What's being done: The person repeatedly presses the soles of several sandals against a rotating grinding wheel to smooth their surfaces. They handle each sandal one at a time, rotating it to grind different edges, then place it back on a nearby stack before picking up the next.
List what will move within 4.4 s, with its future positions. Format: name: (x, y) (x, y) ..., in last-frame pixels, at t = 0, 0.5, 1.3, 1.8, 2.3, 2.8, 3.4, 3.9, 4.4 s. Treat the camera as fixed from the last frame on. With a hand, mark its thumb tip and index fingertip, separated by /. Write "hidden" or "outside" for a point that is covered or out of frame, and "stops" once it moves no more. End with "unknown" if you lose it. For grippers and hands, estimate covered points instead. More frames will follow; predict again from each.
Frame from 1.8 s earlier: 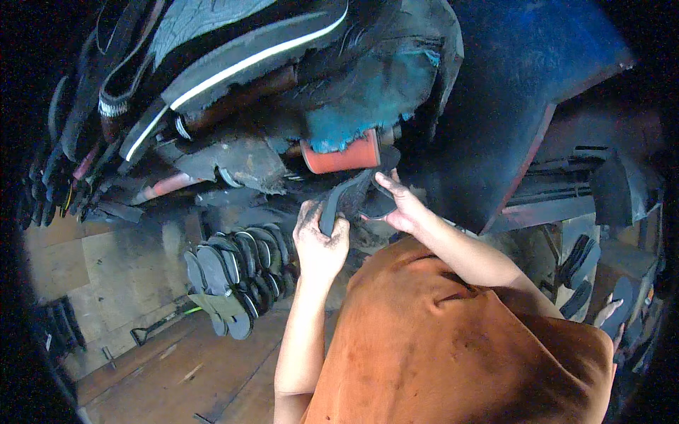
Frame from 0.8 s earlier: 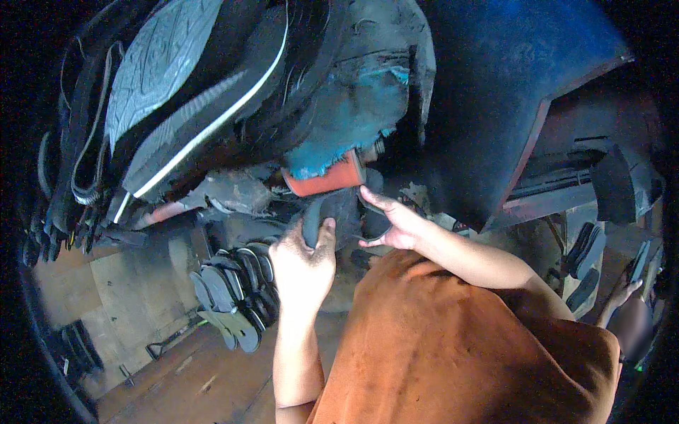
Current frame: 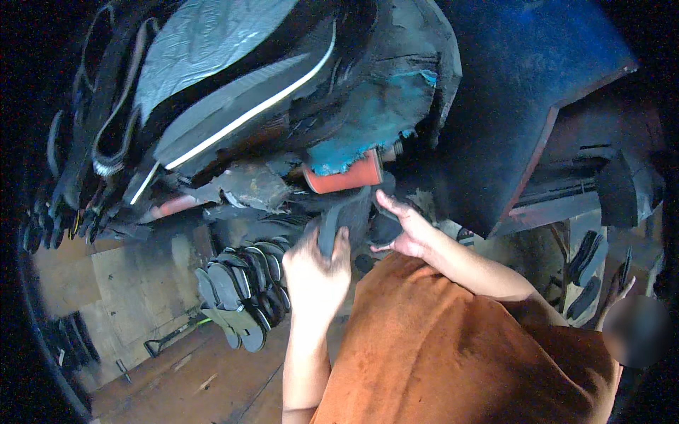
black strapped sandal: (346, 217) (347, 250) (358, 259) (361, 223) (360, 263) (350, 249) (357, 256) (366, 221) (361, 216)
left hand: (341, 234)/(335, 232) (332, 292)/(322, 279) (347, 311)/(335, 293) (357, 257)/(350, 259) (349, 322)/(337, 307) (353, 258)/(337, 240) (372, 222)/(361, 216) (370, 223)/(362, 206) (358, 206)/(353, 198)
right hand: (381, 190)/(361, 202) (376, 216)/(369, 204) (377, 221)/(374, 200) (385, 195)/(369, 193) (373, 233)/(379, 196) (361, 276)/(378, 192) (360, 263)/(361, 199) (375, 260)/(376, 191) (362, 269)/(355, 211)

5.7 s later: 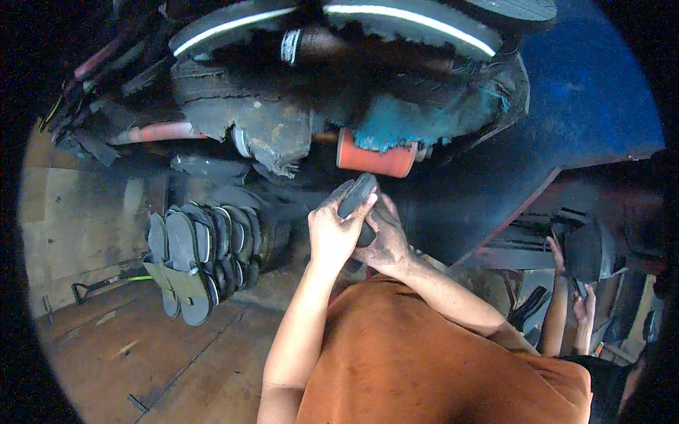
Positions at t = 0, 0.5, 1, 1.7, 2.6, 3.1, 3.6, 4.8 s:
black strapped sandal: (359, 201) (362, 218) (368, 219) (366, 204) (369, 217) (368, 215) (358, 204) (296, 323)
left hand: (369, 200)/(358, 186) (370, 187)/(349, 194) (373, 190)/(369, 181) (370, 207)/(369, 192) (378, 184)/(360, 186) (380, 185)/(359, 190) (373, 201)/(360, 188) (303, 295)/(279, 270)
right hand: (347, 249)/(354, 197) (348, 248)/(348, 202) (361, 249)/(359, 201) (372, 247)/(366, 203) (354, 251)/(350, 203) (356, 248)/(354, 202) (355, 249)/(351, 205) (305, 319)/(294, 252)

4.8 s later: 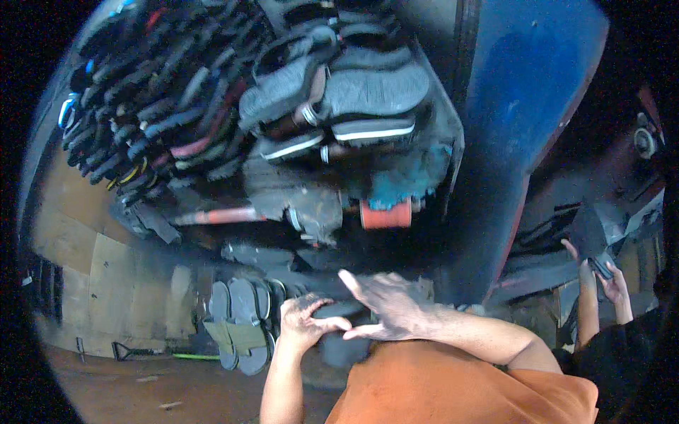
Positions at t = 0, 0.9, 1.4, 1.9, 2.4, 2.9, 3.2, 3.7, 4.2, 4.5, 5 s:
black strapped sandal: (345, 326) (345, 60) (371, 39) (363, 65) (358, 65) (364, 69) stops
gray slide sandal with olive strap: (248, 337) (248, 337) (248, 337) (248, 337) (248, 337) (248, 337) (248, 337) (248, 337) (325, 338) (378, 300) (394, 253)
left hand: (349, 318)/(330, 300) (322, 120)/(330, 105) (268, 129)/(269, 95) (273, 138)/(280, 110) (270, 139)/(277, 108) outside outside (262, 365)/(285, 363) (306, 350)/(305, 345) (375, 304)/(374, 293) (397, 252)/(387, 251)
right hand: (352, 334)/(341, 275) (444, 75)/(464, 6) (413, 100)/(379, 55) (392, 122)/(342, 93) (387, 123)/(343, 92) (403, 173)/(394, 93) (434, 218)/(415, 167) (390, 309)/(380, 286) (370, 335)/(357, 308) (380, 337)/(385, 280) (388, 277)/(388, 251)

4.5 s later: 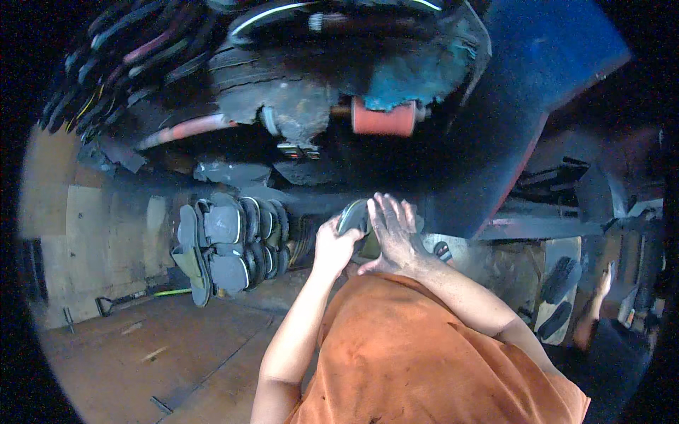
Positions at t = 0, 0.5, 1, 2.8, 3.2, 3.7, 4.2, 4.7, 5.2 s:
gray slide sandal with olive strap: (363, 225) (390, 167) (392, 160) (377, 158) (394, 148) (394, 148) (399, 146) (404, 147) (384, 151)
left hand: (358, 229)/(358, 216) (388, 170)/(376, 167) (391, 158)/(379, 162) (367, 167)/(352, 154) (372, 170)/(365, 169) (376, 170)/(368, 170) (377, 169)/(371, 159) (390, 164)/(378, 166) (363, 188)/(349, 168)
right hand: (363, 268)/(371, 201) (374, 198)/(377, 168) (373, 210)/(380, 168) (378, 159)/(365, 157) (392, 159)/(373, 162) (394, 163)/(374, 169) (401, 163)/(382, 168) (400, 164)/(386, 164) (386, 168)/(380, 152)

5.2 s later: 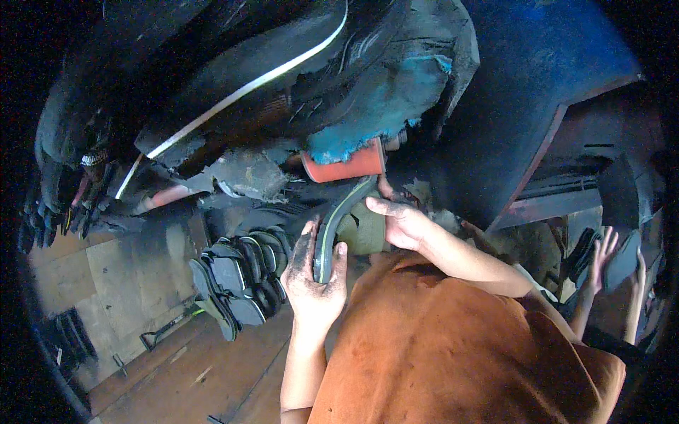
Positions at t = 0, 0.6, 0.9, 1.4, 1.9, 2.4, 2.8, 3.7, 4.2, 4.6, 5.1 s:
gray slide sandal with olive strap: (345, 220) (390, 202) (349, 215) (349, 221) (356, 210) (353, 216) (350, 237) (338, 275) (332, 277) (333, 270) (327, 228)
left hand: (340, 244)/(321, 224) (378, 199)/(371, 196) (343, 234)/(337, 230) (339, 253)/(325, 235) (349, 234)/(343, 230) (345, 248)/(328, 223) (345, 271)/(326, 244) (336, 337)/(306, 311) (288, 316)/(288, 292) (287, 304)/(285, 286) (312, 261)/(294, 240)
right hand: (369, 199)/(363, 173) (404, 184)/(385, 191) (368, 189)/(356, 184) (368, 195)/(353, 186) (374, 187)/(361, 186) (371, 194)/(361, 178) (369, 210)/(363, 183) (345, 295)/(378, 196) (365, 268)/(402, 206) (369, 253)/(406, 210) (359, 203)/(363, 179)

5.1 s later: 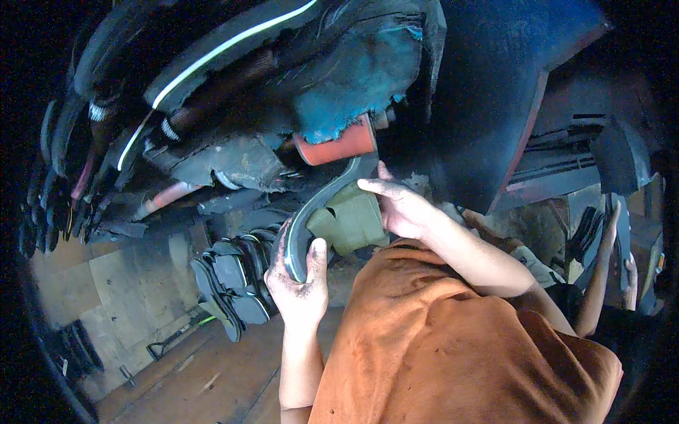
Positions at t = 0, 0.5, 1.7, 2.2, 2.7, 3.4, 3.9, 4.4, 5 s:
gray slide sandal with olive strap: (331, 210) (352, 185) (362, 228) (358, 245) (369, 232) (364, 195) (365, 197) (375, 188) (367, 189)
left hand: (318, 241)/(299, 221) (340, 203)/(332, 185) (370, 287)/(346, 268) (366, 193)/(359, 171) (374, 198)/(360, 169) (370, 184)/(361, 175) (365, 172)/(350, 192) (376, 167)/(370, 176) (369, 177)/(358, 176)
right hand: (362, 183)/(363, 164) (380, 160)/(363, 170) (353, 239)/(371, 164) (358, 228)/(351, 180) (366, 227)/(356, 167) (370, 225)/(360, 185) (367, 232)/(359, 202) (387, 214)/(375, 189) (378, 224)/(366, 196)

